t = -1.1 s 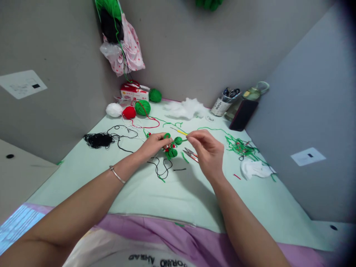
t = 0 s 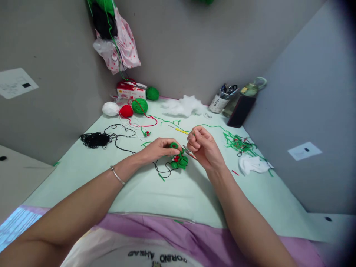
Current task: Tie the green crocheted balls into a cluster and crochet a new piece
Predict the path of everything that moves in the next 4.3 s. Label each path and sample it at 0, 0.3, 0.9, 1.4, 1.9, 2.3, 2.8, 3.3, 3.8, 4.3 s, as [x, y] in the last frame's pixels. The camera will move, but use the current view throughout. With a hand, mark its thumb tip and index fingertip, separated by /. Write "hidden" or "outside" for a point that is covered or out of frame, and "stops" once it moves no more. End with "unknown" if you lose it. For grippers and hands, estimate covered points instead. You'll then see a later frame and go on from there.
green crocheted ball cluster: [178, 158] [178, 163] [177, 158] [171, 139] [171, 139] [172, 141] [174, 143] stops
left hand: [181, 152]/[181, 153] [180, 159]/[178, 160] [178, 152]/[177, 150] [173, 139]/[166, 134] [173, 135]/[173, 127] [172, 133]/[173, 128] [174, 135]/[174, 130] [176, 140]/[172, 132] [177, 141]/[173, 134] [177, 141]/[174, 135]
right hand: [194, 131]/[195, 135] [188, 136]/[190, 139] [198, 130]/[200, 129] [189, 134]/[187, 134] [180, 139]/[178, 140] stops

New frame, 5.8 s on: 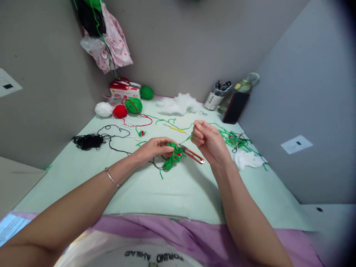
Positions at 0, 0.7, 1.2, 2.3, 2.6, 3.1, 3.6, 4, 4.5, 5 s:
green crocheted ball cluster: [173, 155] [167, 142] [166, 142] [167, 142] [167, 143] [168, 143] [167, 144] [165, 148] [170, 156] [170, 149]
metal yarn needle: hidden [173, 138] [172, 138] hidden hidden hidden hidden hidden hidden [185, 128]
left hand: [175, 149]/[177, 146] [168, 134]/[170, 130] [168, 136]/[169, 130] [172, 142]/[169, 133] [171, 141]/[170, 133] [171, 139]/[172, 133] [171, 137]/[170, 133] [175, 146]/[175, 140] [179, 151]/[182, 152] [172, 141]/[177, 137]
right hand: [196, 123]/[198, 127] [178, 138]/[174, 140] [176, 141]/[173, 144] [174, 140]/[173, 144] [174, 141]/[174, 143] [175, 141]/[174, 142] [172, 139]/[173, 139] [174, 141]/[171, 140] [180, 132]/[183, 139] [188, 128]/[190, 130]

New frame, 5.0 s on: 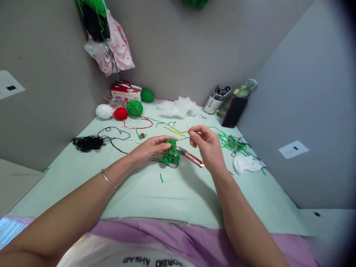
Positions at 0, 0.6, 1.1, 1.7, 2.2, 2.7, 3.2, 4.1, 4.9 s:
green crocheted ball cluster: [171, 153] [167, 147] [167, 147] [168, 147] [168, 149] [171, 158] [169, 152] [168, 155] [165, 151]
metal yarn needle: [186, 132] [176, 142] [174, 143] hidden hidden hidden [184, 133] hidden [188, 130]
left hand: [173, 145]/[178, 141] [170, 140]/[175, 135] [170, 145]/[173, 137] [172, 145]/[173, 137] [173, 145]/[174, 142] [176, 149]/[178, 153] [173, 146]/[176, 143] [177, 151]/[176, 149] [173, 143]/[175, 141]
right hand: [189, 132]/[191, 134] [180, 144]/[177, 147] [177, 145]/[175, 148] [173, 141]/[176, 143] [177, 141]/[173, 141] [185, 133]/[186, 137] [187, 133]/[186, 131] [199, 126]/[199, 128] [184, 134]/[185, 136]

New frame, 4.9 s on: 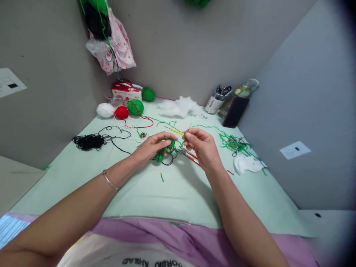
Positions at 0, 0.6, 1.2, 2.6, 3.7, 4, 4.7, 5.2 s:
metal yarn needle: [189, 129] [177, 137] [186, 129] [175, 142] [177, 141] [178, 141] [173, 135] hidden
left hand: [174, 142]/[176, 140] [175, 142]/[173, 146] [171, 139]/[172, 132] [171, 142]/[172, 134] [172, 143]/[172, 135] [173, 143]/[170, 137] [172, 140]/[172, 137] [176, 147]/[176, 146]
right hand: [185, 134]/[186, 135] [176, 140]/[178, 143] [184, 134]/[184, 135] [176, 143]/[175, 146] [175, 143]/[176, 146] [174, 143]/[176, 141] [172, 144]/[182, 150] [178, 141]/[180, 144]

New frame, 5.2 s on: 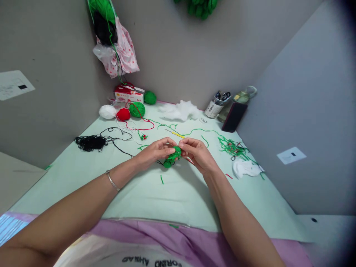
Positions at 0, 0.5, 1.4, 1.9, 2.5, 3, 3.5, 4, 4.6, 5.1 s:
green crocheted ball cluster: [172, 156] [171, 155] [173, 162] [166, 151] [164, 147] [167, 150] [167, 150] [171, 151] [155, 136] [161, 141]
red thread snips: [189, 160] [189, 160] [189, 160] [189, 160] [195, 147] [177, 149] [180, 141] [196, 133] [184, 146] [245, 128]
metal yarn needle: hidden hidden hidden [191, 140] hidden hidden hidden hidden hidden [184, 145]
left hand: [177, 150]/[177, 148] [175, 148]/[175, 148] [178, 153]/[182, 157] [171, 145]/[176, 141] [171, 145]/[174, 132] [173, 151]/[178, 138] [173, 151]/[178, 136] [175, 156]/[182, 145] [158, 126]/[160, 121] [164, 129]/[168, 130]
right hand: [179, 144]/[180, 146] [182, 140]/[184, 142] [184, 138]/[189, 143] [194, 141]/[194, 142] [191, 142]/[188, 146] [175, 148]/[179, 156] [178, 145]/[183, 153] [183, 136]/[184, 141] [185, 149]/[183, 152] [237, 133]/[236, 135]

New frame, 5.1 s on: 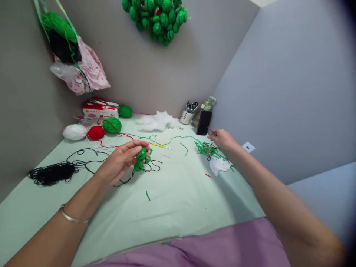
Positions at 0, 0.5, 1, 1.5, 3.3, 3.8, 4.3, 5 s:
green crocheted ball cluster: [141, 159] [155, 188] [153, 188] [158, 196] [154, 190] [144, 154] [140, 150] [137, 146]
red thread snips: [212, 133] [199, 127] [187, 122] hidden [203, 148] [190, 169] stops
left hand: [143, 147]/[148, 145] [167, 183]/[172, 183] [165, 188]/[172, 185] [167, 200]/[174, 195] [165, 183]/[171, 183] [147, 156]/[147, 139] [139, 147]/[141, 142] [140, 143]/[141, 135]
right hand: [208, 138]/[207, 139] [155, 135]/[156, 133] [184, 127]/[183, 129] [154, 135]/[151, 135] [201, 150]/[198, 150] unknown

